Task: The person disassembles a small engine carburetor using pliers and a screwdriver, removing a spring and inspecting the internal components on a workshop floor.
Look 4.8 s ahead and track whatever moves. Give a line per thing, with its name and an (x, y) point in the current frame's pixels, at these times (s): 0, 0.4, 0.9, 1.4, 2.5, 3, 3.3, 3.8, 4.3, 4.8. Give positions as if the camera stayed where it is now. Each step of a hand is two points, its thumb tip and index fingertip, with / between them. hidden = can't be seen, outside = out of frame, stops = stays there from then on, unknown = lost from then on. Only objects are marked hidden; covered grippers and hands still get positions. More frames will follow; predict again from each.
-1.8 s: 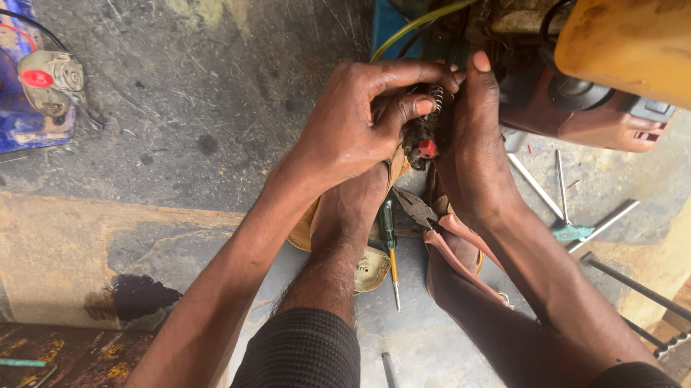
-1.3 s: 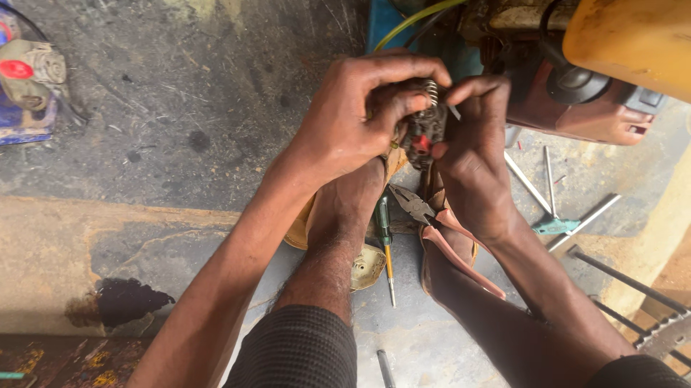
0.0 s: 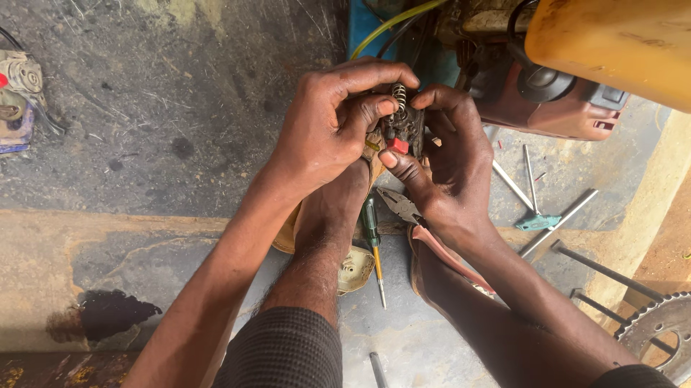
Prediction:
small carburetor with red lever: (403, 129) (405, 125) (419, 123) (427, 125) (422, 121) (416, 120) (415, 119) (412, 118) (420, 123) (422, 119)
small metal coil spring: (398, 99) (403, 94) (421, 84) (427, 83) (429, 102) (425, 93) (421, 89) (410, 93) (419, 92) (434, 84)
left hand: (380, 99)/(409, 78) (393, 97)/(414, 77) (410, 91)/(433, 70) (415, 90)/(442, 66) (423, 90)/(437, 71) (422, 85)/(441, 68) (419, 82)/(436, 66) (401, 83)/(423, 69) (400, 105)/(406, 88) (421, 93)/(418, 80)
right hand: (376, 156)/(417, 109) (388, 156)/(417, 125) (407, 149)/(429, 128) (413, 153)/(428, 120) (402, 155)/(414, 119) (399, 155)/(457, 101) (399, 152)/(444, 100) (394, 148)/(428, 99) (404, 150)/(439, 95) (408, 148)/(448, 90)

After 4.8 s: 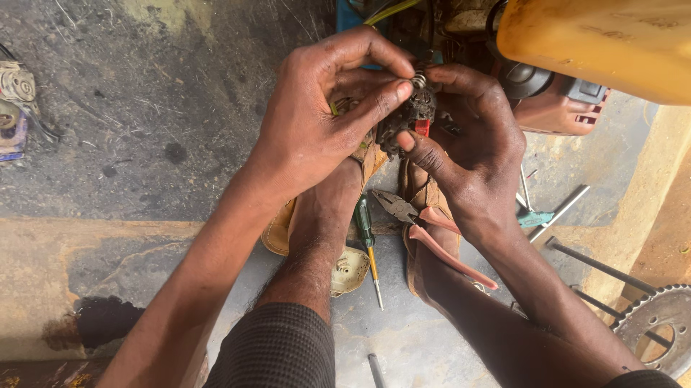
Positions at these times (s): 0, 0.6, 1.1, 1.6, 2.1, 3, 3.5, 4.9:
small carburetor with red lever: (410, 116) (411, 122) (410, 127) (403, 129) (400, 129) (395, 133) (407, 155) (377, 137)
small metal coil spring: (419, 82) (429, 80) (427, 85) (422, 86) (419, 91) (413, 93) (180, 68) (180, 68)
left hand: (407, 91)/(404, 79) (421, 91)/(421, 78) (418, 99)/(416, 84) (414, 97)/(412, 85) (408, 95)/(412, 86) (400, 95)/(405, 86) (401, 114)/(409, 100) (376, 177)/(387, 100)
right hand: (398, 146)/(435, 89) (401, 142)/(439, 79) (455, 108)/(443, 85) (428, 104)/(430, 84) (423, 103)/(423, 86) (415, 105)/(413, 81) (428, 109)/(414, 101) (440, 64)/(428, 59)

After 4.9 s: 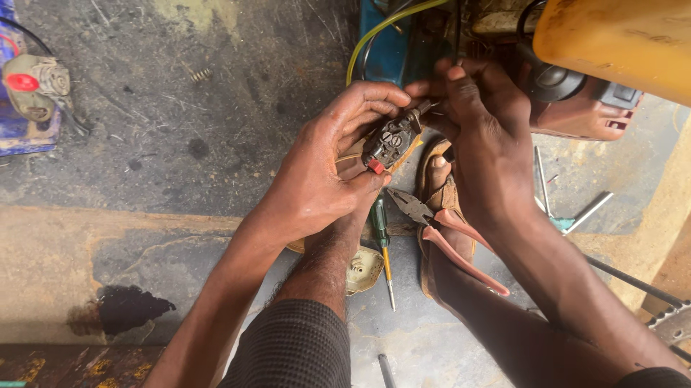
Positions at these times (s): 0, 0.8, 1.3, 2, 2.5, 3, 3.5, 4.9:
small carburetor with red lever: (392, 140) (399, 129) (402, 126) (393, 137) (397, 140) (401, 140) (391, 135) (390, 115)
black throttle cable: (457, 52) (453, 60) (457, 26) (454, 23) (449, 25) (450, 23) stops
left hand: (390, 179)/(403, 104) (400, 178)/(391, 92) (396, 157)/(395, 92) (370, 126)/(383, 101) (374, 129)/(381, 109) (386, 133)/(383, 107) (355, 109)/(398, 110) (345, 87)/(385, 88)
right hand: (457, 69)/(445, 64) (443, 52)/(438, 60) (453, 42)/(445, 50) (445, 41)/(435, 41) (433, 41)/(432, 46) (438, 43)/(431, 48) (437, 34)/(432, 45) (436, 37)/(434, 41)

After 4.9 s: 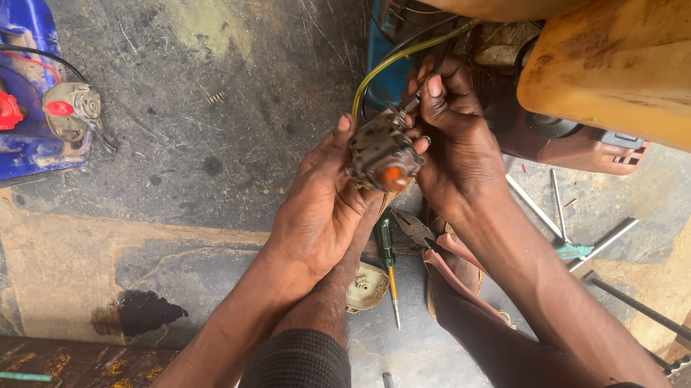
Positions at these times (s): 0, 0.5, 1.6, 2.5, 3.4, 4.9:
small carburetor with red lever: (384, 152) (384, 148) (399, 158) (402, 125) (415, 121) (408, 145)
left hand: (341, 126)/(381, 125) (340, 120)/(385, 121) (369, 128)/(352, 133) (410, 156)/(381, 139) (422, 151)/(401, 103) (396, 132)/(388, 127)
right hand: (430, 80)/(429, 83) (431, 81)/(432, 72) (446, 60)/(440, 62) (442, 58)/(441, 71) (396, 186)/(425, 104) (392, 180)/(431, 131)

